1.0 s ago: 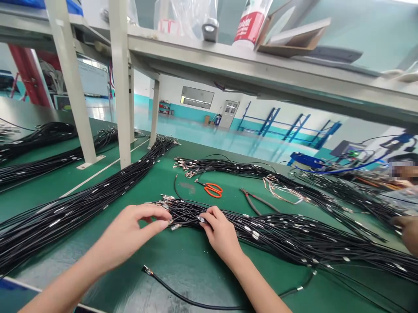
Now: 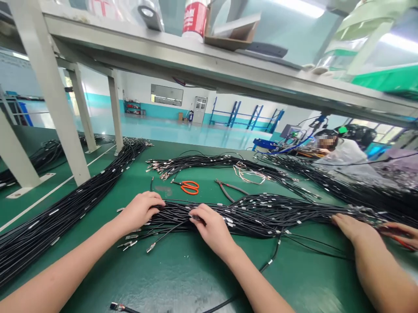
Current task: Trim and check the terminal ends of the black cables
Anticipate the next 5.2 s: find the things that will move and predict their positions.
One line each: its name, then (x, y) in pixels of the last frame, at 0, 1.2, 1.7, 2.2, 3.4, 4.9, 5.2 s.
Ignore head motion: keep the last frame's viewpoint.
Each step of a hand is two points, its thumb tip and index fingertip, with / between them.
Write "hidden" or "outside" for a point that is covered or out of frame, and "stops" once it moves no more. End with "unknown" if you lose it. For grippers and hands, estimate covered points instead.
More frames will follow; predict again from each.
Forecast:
black cable with metal terminal: (171, 230) (171, 222) (179, 212) (175, 214) (195, 238) (195, 249) (193, 250)
left hand: (160, 207)/(166, 209) (160, 220)/(163, 222) (178, 195)/(173, 202) (167, 191)/(159, 194) (194, 224)/(195, 233) stops
right hand: (194, 217)/(188, 216) (191, 222)/(182, 217) (192, 218)/(185, 217) (192, 213)/(188, 217) (194, 211)/(192, 214) (197, 210)/(205, 223) (195, 210)/(203, 223)

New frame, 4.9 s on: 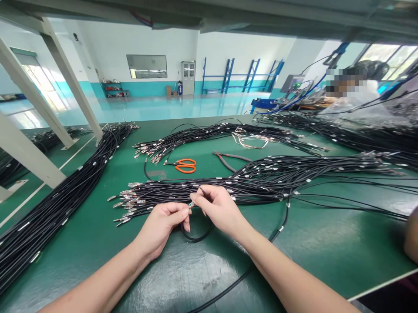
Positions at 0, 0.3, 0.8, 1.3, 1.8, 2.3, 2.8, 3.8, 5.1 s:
orange-handled scissors: (184, 165) (184, 165) (184, 165) (184, 165) (184, 165) (184, 165) (184, 165) (211, 173) (233, 216)
black cable with metal terminal: (195, 240) (193, 241) (194, 241) (190, 233) (192, 237) (188, 234) (189, 234) (184, 229) (184, 233)
left hand: (191, 209)/(191, 222) (191, 209)/(191, 222) (190, 209)/(189, 220) (182, 201)/(185, 207) (187, 205)/(188, 213) (185, 195)/(188, 209) (184, 199)/(188, 210) (189, 205)/(187, 214) (191, 222)/(192, 225)
right hand: (193, 193)/(204, 206) (190, 194)/(202, 206) (189, 193)/(200, 205) (185, 197)/(185, 204) (184, 193)/(186, 202) (186, 193)/(193, 209) (194, 174)/(195, 176) (218, 179)/(204, 173) (227, 215)/(241, 213)

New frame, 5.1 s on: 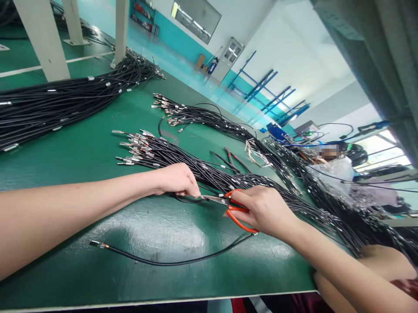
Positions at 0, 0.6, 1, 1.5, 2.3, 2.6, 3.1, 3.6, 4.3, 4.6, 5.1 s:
orange-handled scissors: (233, 207) (231, 207) (231, 207) (230, 206) (229, 204) (228, 204) (220, 201) (227, 195) (229, 200) stops
left hand: (198, 195)/(198, 198) (198, 196)/(198, 199) (198, 195)/(198, 198) (198, 195)/(198, 198) (197, 196)/(197, 198) (198, 196)/(197, 198) (200, 193)/(199, 195) (205, 190)/(204, 190) stops
right hand: (229, 204)/(242, 208) (226, 206)/(239, 208) (224, 208)/(239, 210) (221, 209)/(233, 205) (221, 206)/(234, 204) (220, 206)/(233, 204) (206, 195)/(211, 202) (214, 192)/(220, 202) (218, 208)/(224, 199) (219, 205)/(224, 198) (219, 203)/(227, 200)

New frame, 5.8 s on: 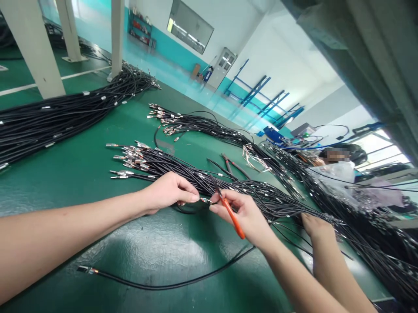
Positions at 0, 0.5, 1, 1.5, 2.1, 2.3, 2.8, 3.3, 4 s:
orange-handled scissors: (229, 211) (219, 188) (222, 188) (222, 189) (233, 191) (237, 193) (228, 192) (210, 204) (214, 203)
black cable with metal terminal: (188, 211) (190, 208) (192, 213) (190, 212) (199, 206) (203, 211) (202, 220) (206, 214) (196, 211)
left hand: (199, 201)/(199, 201) (200, 184)/(210, 182) (201, 188)/(203, 189) (201, 187)/(201, 188) (210, 188)/(210, 191) (212, 194)/(213, 197) (211, 189)/(209, 190) (207, 176)/(204, 176) (205, 168)/(199, 178)
right hand: (209, 204)/(215, 206) (208, 182)/(212, 192) (210, 184)/(211, 195) (210, 184)/(213, 195) (219, 183)/(218, 191) (222, 186)/(217, 188) (217, 178)/(216, 189) (192, 194)/(199, 202) (200, 194)/(211, 200)

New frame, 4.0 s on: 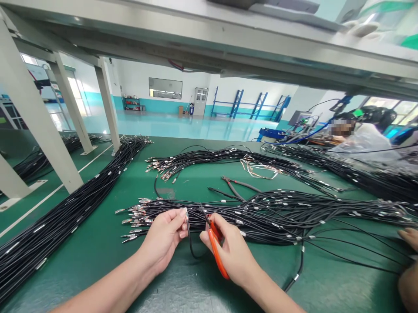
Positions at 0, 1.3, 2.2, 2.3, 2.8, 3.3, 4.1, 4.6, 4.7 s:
orange-handled scissors: (214, 241) (221, 233) (209, 249) (209, 250) (203, 249) (203, 250) (203, 251) (221, 236) (223, 231)
black cable with metal terminal: (195, 256) (197, 260) (200, 256) (200, 256) (196, 243) (195, 244) (195, 246) (201, 259) (202, 262)
left hand: (191, 209)/(191, 220) (192, 213)/(191, 225) (192, 215)/(192, 222) (192, 216)/(192, 222) (192, 217)/(193, 223) stops
right hand: (199, 234)/(211, 237) (201, 227)/(209, 223) (195, 243)/(212, 249) (195, 244)/(210, 249) (196, 243)/(205, 245) (197, 243)/(207, 247) (196, 244)/(208, 248) (202, 227)/(210, 239) (206, 222)/(209, 229)

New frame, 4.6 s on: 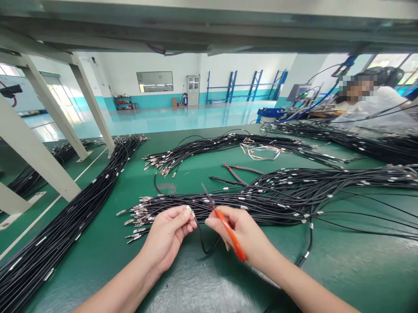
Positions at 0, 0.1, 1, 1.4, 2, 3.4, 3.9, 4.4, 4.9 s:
orange-handled scissors: (225, 226) (227, 221) (234, 218) (230, 218) (227, 221) (227, 220) (212, 239) (225, 281) (213, 219)
black cable with metal terminal: (206, 252) (208, 255) (209, 232) (213, 261) (207, 263) (207, 261) (197, 258) outside outside
left hand: (193, 209)/(194, 213) (196, 210)/(197, 216) (211, 228)/(211, 226) (211, 227)/(214, 240) (210, 219)/(210, 233) (208, 219)/(211, 231) (188, 229)/(177, 209) outside outside
right hand: (205, 219)/(214, 231) (208, 214)/(213, 221) (212, 214)/(218, 217) (212, 213)/(229, 231) (209, 218)/(219, 229) (208, 217)/(225, 230) (206, 237)/(216, 242) (233, 278)/(241, 284) (218, 216)/(214, 218)

